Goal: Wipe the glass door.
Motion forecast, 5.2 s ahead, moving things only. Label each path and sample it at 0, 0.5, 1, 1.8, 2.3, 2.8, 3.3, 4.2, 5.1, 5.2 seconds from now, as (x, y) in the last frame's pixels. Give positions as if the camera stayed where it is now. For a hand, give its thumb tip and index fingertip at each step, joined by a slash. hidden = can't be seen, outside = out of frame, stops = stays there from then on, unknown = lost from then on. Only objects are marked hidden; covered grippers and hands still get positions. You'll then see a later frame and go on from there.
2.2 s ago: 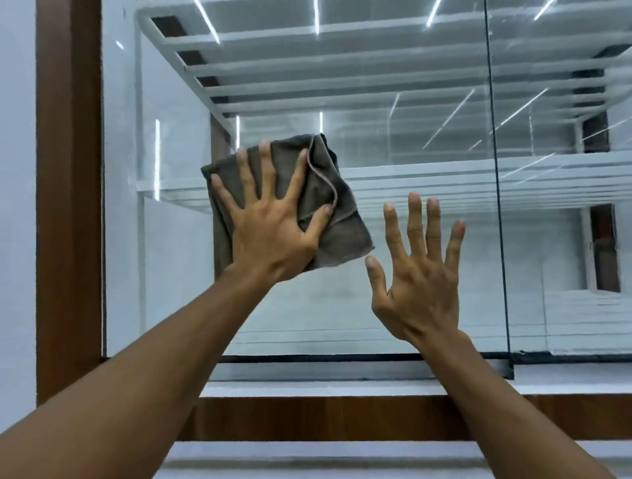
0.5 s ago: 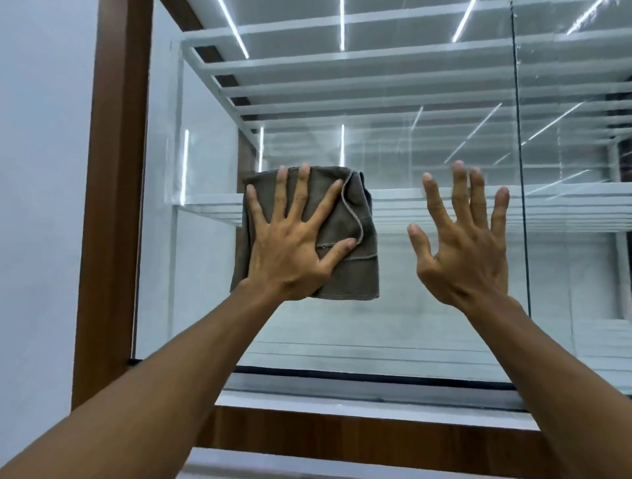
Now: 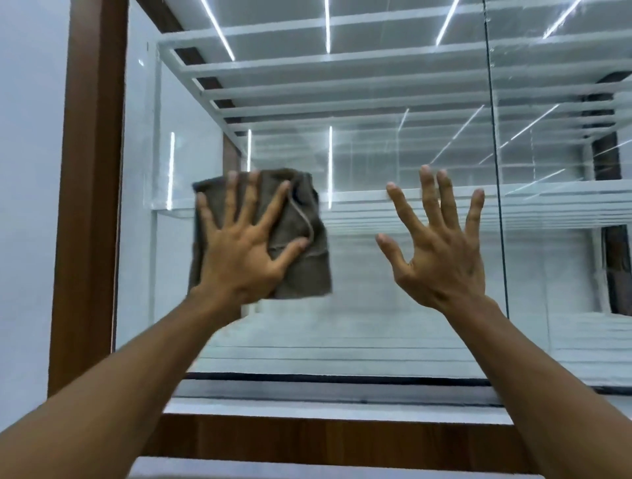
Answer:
gray cleaning cloth: (261, 235) (248, 247) (248, 204) (264, 245) (264, 263) (307, 209) (320, 176) (205, 209) (217, 261) (220, 230)
left hand: (302, 240)/(283, 183) (289, 249)/(275, 194) (285, 198)/(256, 150) (307, 253)/(300, 195) (307, 271)/(297, 212) (352, 216)/(334, 158) (362, 176)/(343, 120) (239, 198)/(203, 155) (255, 263)/(237, 207) (260, 226)/(236, 174)
right hand: (382, 233)/(397, 180) (384, 232)/(398, 180) (372, 242)/(384, 189) (373, 241)/(384, 190) (372, 241)/(384, 190) (378, 241)/(394, 185) (404, 237)/(418, 187) (401, 238)/(422, 185) (285, 244)/(282, 196) (290, 231)/(287, 186)

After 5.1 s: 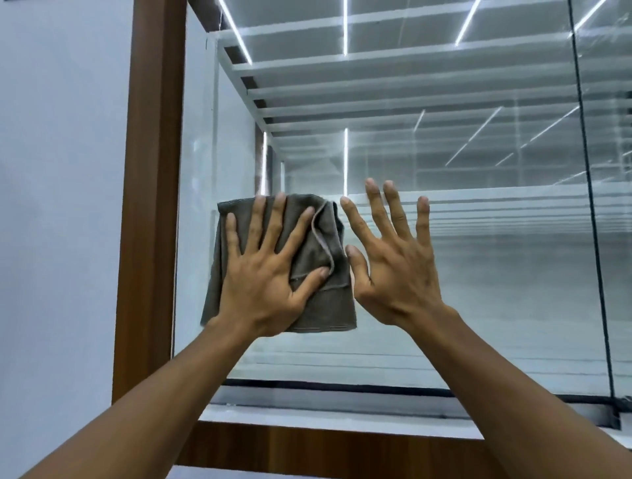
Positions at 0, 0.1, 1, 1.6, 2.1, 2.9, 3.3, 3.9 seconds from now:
gray cleaning cloth: (281, 264) (285, 231) (489, 0) outside outside outside outside outside
left hand: (321, 266)/(301, 207) (326, 227)/(300, 173) outside outside outside outside outside outside
right hand: (353, 246)/(349, 196) (359, 232)/(354, 185) outside outside outside outside outside outside

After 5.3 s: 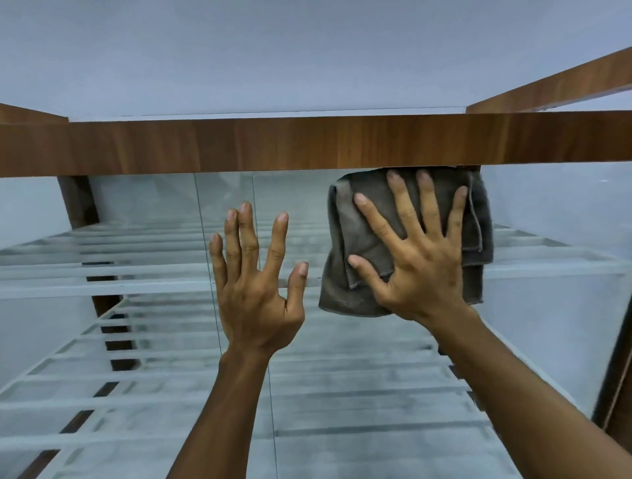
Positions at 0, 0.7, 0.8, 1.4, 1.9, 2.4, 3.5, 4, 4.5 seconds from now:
gray cleaning cloth: (408, 241) (436, 244) (448, 243) (503, 237) (520, 240) (550, 242) (596, 252) (620, 236) (589, 249)
left hand: (296, 255)/(272, 210) (346, 240)/(325, 185) (347, 239)/(324, 189) (392, 232)/(372, 181) (418, 231)/(400, 177) (427, 229)/(411, 180) (504, 232)/(492, 175) (503, 233)/(492, 182) (498, 239)/(489, 188)
right hand: (353, 246)/(370, 189) (378, 251)/(396, 192) (390, 250)/(410, 191) (446, 239)/(474, 182) (456, 242)/(491, 182) (489, 251)/(513, 190) (524, 261)/(557, 201) (558, 236)/(603, 178) (521, 247)/(567, 191)

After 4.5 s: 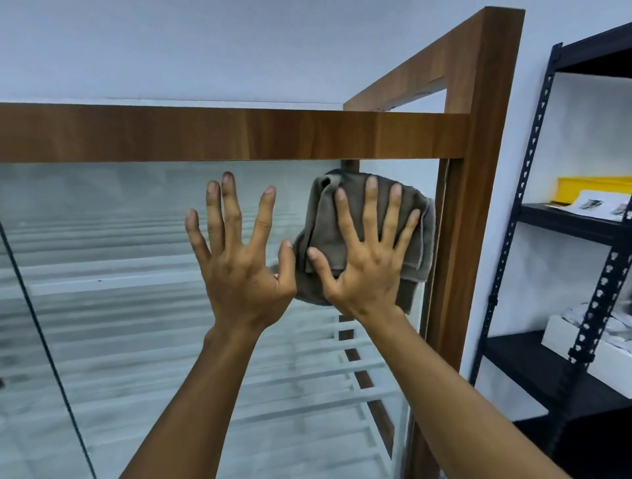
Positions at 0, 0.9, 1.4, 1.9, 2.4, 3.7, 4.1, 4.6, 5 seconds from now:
gray cleaning cloth: (363, 240) (262, 235) (201, 244) (127, 262) (114, 258) (101, 292) (95, 312) (67, 353) (88, 363)
left hand: (283, 234)/(262, 183) (145, 247)/(111, 199) (93, 258)/(59, 214) (13, 265)/outside (68, 261)/(69, 220) (158, 284)/(117, 238) (152, 302)/(107, 257) (124, 340)/(77, 298) (139, 348)/(98, 310)
right hand: (311, 240)/(344, 186) (206, 240)/(229, 179) (146, 253)/(159, 188) (61, 273)/(75, 206) (138, 272)/(139, 208) (182, 279)/(182, 223) (187, 290)/(191, 241) (168, 309)/(176, 265) (167, 333)/(161, 284)

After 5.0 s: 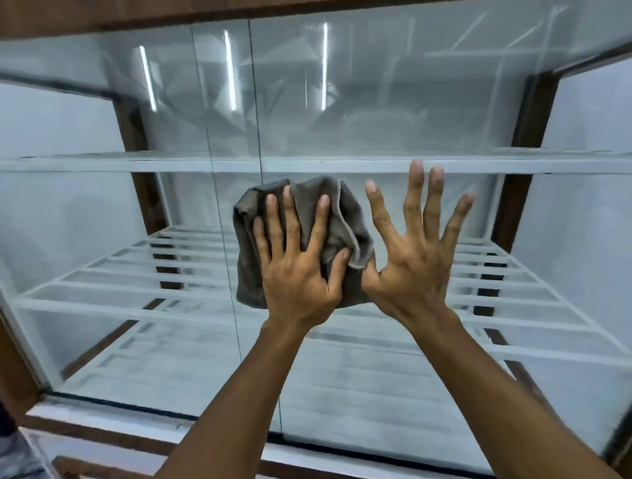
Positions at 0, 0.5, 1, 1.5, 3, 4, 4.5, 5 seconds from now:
gray cleaning cloth: (302, 244) (290, 267) (301, 277) (326, 263) (458, 248) (570, 252) (577, 253) (627, 267)
left hand: (343, 240)/(315, 194) (330, 264)/(301, 218) (345, 273)/(319, 227) (372, 264)/(351, 215) (501, 246)/(489, 192) (621, 257)/(627, 196) (502, 256)/(498, 199) (486, 255)/(478, 201)
right hand: (367, 233)/(379, 172) (361, 241)/(382, 189) (377, 244)/(408, 191) (396, 251)/(420, 197) (576, 274)/(625, 221) (629, 277)/outside (555, 259)/(621, 203) (538, 253)/(588, 198)

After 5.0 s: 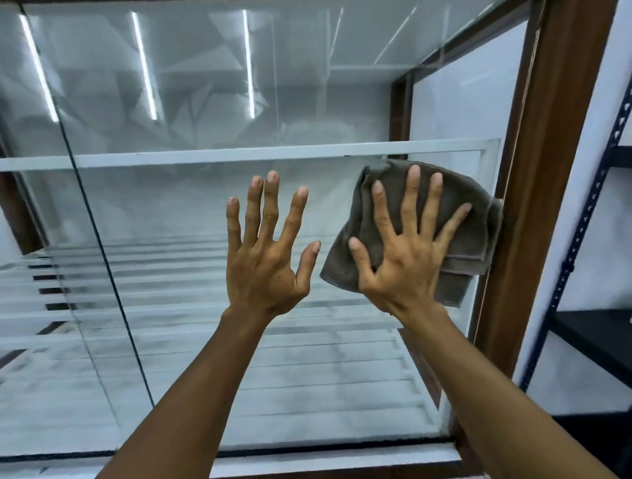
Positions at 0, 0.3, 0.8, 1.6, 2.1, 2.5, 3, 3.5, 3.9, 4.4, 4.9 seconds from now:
gray cleaning cloth: (415, 232) (423, 230) (389, 266) (401, 308) (419, 311) (423, 309) (391, 313) (327, 348) (292, 333) (290, 329) (283, 332)
left hand: (314, 234)/(296, 185) (312, 234)/(293, 184) (313, 234)/(293, 185) (323, 265)/(304, 220) (327, 295)/(311, 254) (328, 300)/(311, 259) (310, 310)/(300, 268) (256, 352)/(241, 314) (235, 354)/(226, 320) (281, 335)/(268, 297) (294, 322)/(273, 285)
right hand: (354, 228)/(383, 176) (360, 225)/(398, 175) (330, 269)/(358, 216) (345, 306)/(375, 258) (365, 313)/(387, 266) (368, 306)/(403, 261) (334, 309)/(367, 265) (275, 356)/(287, 309) (244, 344)/(245, 299) (303, 324)/(306, 283) (307, 322)/(317, 276)

